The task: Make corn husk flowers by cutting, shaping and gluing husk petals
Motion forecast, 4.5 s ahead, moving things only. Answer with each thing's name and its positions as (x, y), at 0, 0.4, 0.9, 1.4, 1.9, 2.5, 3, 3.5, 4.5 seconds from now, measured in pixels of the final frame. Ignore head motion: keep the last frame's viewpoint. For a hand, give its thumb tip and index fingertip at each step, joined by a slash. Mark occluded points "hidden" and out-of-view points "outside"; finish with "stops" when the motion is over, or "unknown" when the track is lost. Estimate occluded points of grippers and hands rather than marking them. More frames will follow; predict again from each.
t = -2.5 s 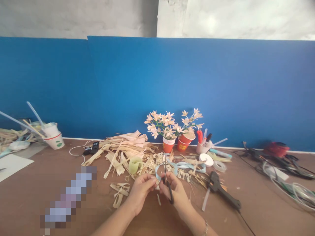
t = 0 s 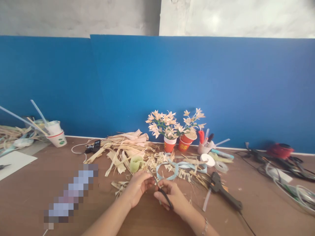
black-handled scissors: (161, 190) (162, 186) (167, 185) (165, 186) (159, 191) stops
small pale husk petal piece: (154, 181) (155, 181) (160, 187) (156, 183) (153, 179) (152, 178) (152, 179) stops
left hand: (153, 175)/(151, 175) (154, 177)/(152, 178) (162, 185)/(158, 187) (154, 178)/(153, 182) (152, 174)/(151, 177) (152, 174)/(152, 177) (152, 174)/(152, 176) (153, 174)/(151, 176) (152, 177)/(149, 178)
right hand: (153, 193)/(157, 191) (154, 192)/(158, 186) (159, 183)/(162, 179) (156, 189)/(159, 183) (153, 196)/(156, 192) (153, 195)/(156, 191) (153, 194)/(157, 191) (153, 195)/(157, 192) (154, 197)/(158, 195)

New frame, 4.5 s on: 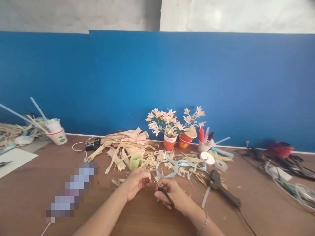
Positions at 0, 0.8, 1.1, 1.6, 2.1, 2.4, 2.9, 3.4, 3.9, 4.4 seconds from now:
black-handled scissors: (160, 189) (166, 182) (169, 177) (163, 184) (161, 187) stops
small pale husk petal piece: (151, 178) (160, 181) (158, 181) (155, 176) (154, 176) stops
left hand: (151, 175)/(149, 176) (159, 182)/(157, 182) (162, 185)/(159, 183) (154, 171)/(153, 174) (154, 171)/(152, 175) (154, 171)/(152, 175) (153, 171)/(151, 174) (153, 171)/(151, 173) stops
right hand: (153, 194)/(157, 192) (157, 184)/(160, 175) (160, 179)/(163, 174) (155, 187)/(157, 184) (154, 191)/(156, 188) (154, 191)/(156, 188) (153, 190)/(157, 189) stops

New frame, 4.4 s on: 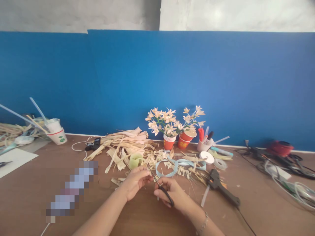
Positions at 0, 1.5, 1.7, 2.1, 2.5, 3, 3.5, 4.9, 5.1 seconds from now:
black-handled scissors: (161, 187) (175, 178) (176, 178) (177, 179) (176, 182) (180, 184) (185, 186) hidden hidden
small pale husk petal piece: (151, 175) (146, 170) (147, 172) hidden hidden hidden hidden hidden hidden
curled green corn husk: (136, 161) (136, 161) (136, 161) (136, 161) (136, 161) (137, 160) (156, 170) (167, 174) (167, 174)
left hand: (151, 173)/(149, 174) (144, 170)/(149, 171) (147, 173)/(149, 176) (130, 160)/(133, 156) (135, 166)/(141, 167) (135, 164)/(137, 164) (151, 176)/(150, 180) (146, 165)/(148, 163) (145, 164)/(147, 161)
right hand: (153, 191)/(157, 190) (174, 186)/(175, 175) (175, 189)/(174, 174) (177, 186)/(175, 174) (180, 183)/(174, 174) (172, 178)/(168, 178) (161, 180)/(161, 163) (166, 176)/(162, 170) (166, 176)/(162, 170)

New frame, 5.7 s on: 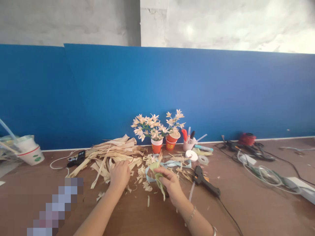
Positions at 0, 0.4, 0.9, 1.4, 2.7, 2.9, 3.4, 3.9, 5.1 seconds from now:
curled green corn husk: (157, 174) (152, 172) (151, 188) (155, 187) (127, 158) (124, 164) (112, 183) stops
thin husk strip: hidden hidden hidden hidden (118, 159) (132, 167) (141, 166) (143, 173) (142, 177)
left hand: (127, 168)/(130, 163) (151, 172)/(150, 175) (155, 178)/(153, 180) (153, 179)/(154, 182) (122, 153)/(122, 157) (137, 166)/(134, 169) (139, 166)/(137, 167) (143, 175)/(141, 184) (141, 179)/(141, 179)
right hand: (158, 178)/(155, 171) (158, 186)/(148, 176) (152, 180)/(150, 175) (153, 180)/(151, 179) (132, 161)/(131, 158) (136, 165)/(133, 156) (147, 166)/(153, 175) (142, 179)/(139, 185) (143, 176)/(145, 180)

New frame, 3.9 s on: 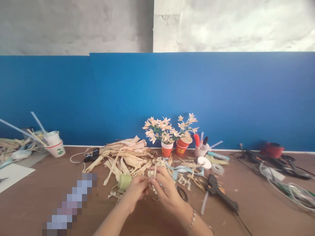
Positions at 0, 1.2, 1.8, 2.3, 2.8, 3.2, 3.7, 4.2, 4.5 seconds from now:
thin husk strip: (154, 176) (152, 179) (153, 178) (153, 176) (156, 174) (156, 178) (152, 183) (154, 190) (154, 188)
left hand: (154, 177)/(151, 186) (151, 181)/(151, 182) (150, 179)/(148, 183) (146, 177)/(144, 179) (147, 180)/(143, 182) (153, 178)/(156, 180) (148, 173)/(148, 179) (153, 179)/(153, 171) (155, 180)/(155, 177)
right hand: (153, 181)/(150, 186) (153, 179)/(155, 183) (154, 176)/(155, 179) (159, 176)/(159, 179) (162, 170)/(163, 172) (160, 176)/(160, 179) (154, 188)/(156, 193) (152, 180)/(150, 186) (153, 176)/(154, 181)

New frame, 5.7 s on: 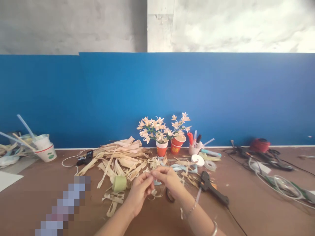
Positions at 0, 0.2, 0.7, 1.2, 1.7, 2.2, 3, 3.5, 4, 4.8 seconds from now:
thin husk strip: (152, 180) (155, 178) (154, 177) (155, 176) (157, 178) (158, 178) (156, 180) (155, 180) (153, 177) (153, 176)
black hot glue gun: (208, 184) (208, 184) (208, 184) (208, 184) (208, 184) (208, 184) (207, 182) (206, 180) (174, 176) (170, 182)
left hand: (155, 175)/(153, 182) (158, 175)/(157, 182) (159, 176)/(159, 181) (160, 177)/(159, 185) (161, 176)/(161, 186) (162, 179)/(162, 182) (158, 178)/(157, 183) (158, 177)/(156, 182) (155, 174)/(154, 180) (155, 176)/(154, 182)
right hand: (152, 172)/(153, 177) (153, 169)/(159, 175) (152, 171)/(160, 176) (154, 168)/(161, 175) (158, 173)/(155, 175) (155, 168)/(163, 174) (190, 175)/(191, 172) (215, 186)/(213, 184) (170, 179)/(171, 181) (166, 184)/(169, 190)

